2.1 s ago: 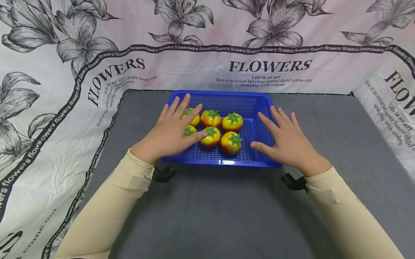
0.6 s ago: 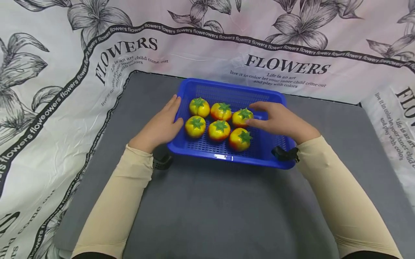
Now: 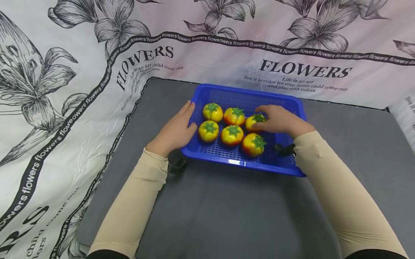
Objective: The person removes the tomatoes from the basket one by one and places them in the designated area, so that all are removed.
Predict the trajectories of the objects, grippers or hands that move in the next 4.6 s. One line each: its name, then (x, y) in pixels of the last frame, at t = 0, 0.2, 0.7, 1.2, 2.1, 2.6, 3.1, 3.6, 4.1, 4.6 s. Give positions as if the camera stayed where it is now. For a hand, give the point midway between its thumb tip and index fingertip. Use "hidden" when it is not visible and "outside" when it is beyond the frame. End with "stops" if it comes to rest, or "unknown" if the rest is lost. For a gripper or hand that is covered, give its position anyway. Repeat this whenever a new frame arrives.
yellow-red tomato: (255, 122) (255, 123) (256, 122) (257, 120) (277, 110) (295, 106) (312, 106) (327, 108) (323, 121) (321, 129)
right hand: (256, 119) (254, 120) (256, 121) (259, 119) (277, 109) (296, 103) (315, 104) (331, 108) (326, 119) (324, 127)

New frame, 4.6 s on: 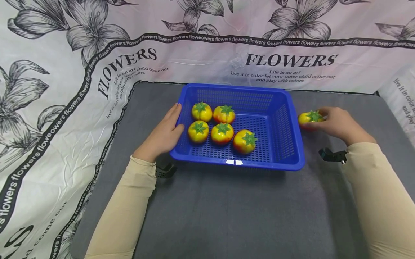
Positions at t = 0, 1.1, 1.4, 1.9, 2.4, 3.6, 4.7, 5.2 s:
right hand: (313, 118) (310, 120) (309, 119) (310, 118) (318, 114) (292, 94) (265, 104) (252, 115)

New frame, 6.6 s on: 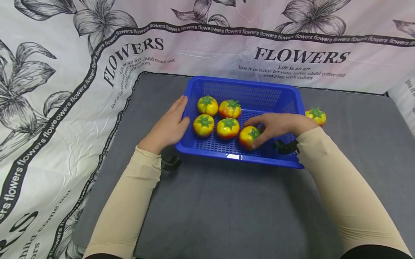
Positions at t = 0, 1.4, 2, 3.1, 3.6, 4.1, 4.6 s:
yellow-red tomato: (250, 137) (253, 125) (257, 123) (270, 118) (277, 111) (292, 108) (310, 102)
right hand: (249, 135) (253, 126) (257, 122) (271, 116) (279, 111) (293, 105) (311, 100)

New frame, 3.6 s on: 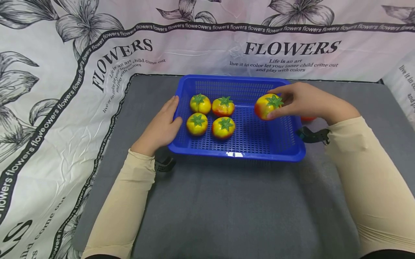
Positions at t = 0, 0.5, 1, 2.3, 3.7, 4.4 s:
yellow-red tomato: (268, 106) (282, 102) (301, 96) (338, 103) (334, 113) (333, 114)
right hand: (269, 106) (284, 100) (301, 93) (340, 100) (336, 108) (337, 107)

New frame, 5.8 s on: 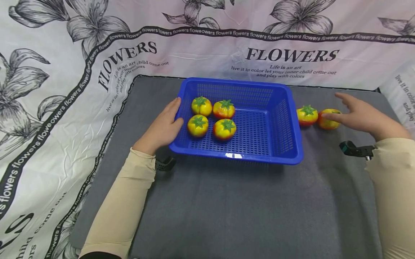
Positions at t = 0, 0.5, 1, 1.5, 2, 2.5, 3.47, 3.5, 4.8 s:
right hand: (331, 103) (317, 94) (297, 93) (275, 97) (255, 103) (238, 113) (224, 122) (224, 123) (226, 131)

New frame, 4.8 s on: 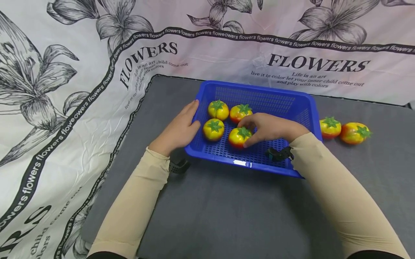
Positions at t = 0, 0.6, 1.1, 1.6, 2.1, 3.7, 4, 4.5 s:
yellow-red tomato: (240, 137) (242, 134) (245, 129) (248, 125) (254, 123) (290, 118) (295, 118) (307, 117)
right hand: (244, 137) (245, 134) (247, 128) (251, 125) (257, 123) (292, 117) (297, 116) (308, 117)

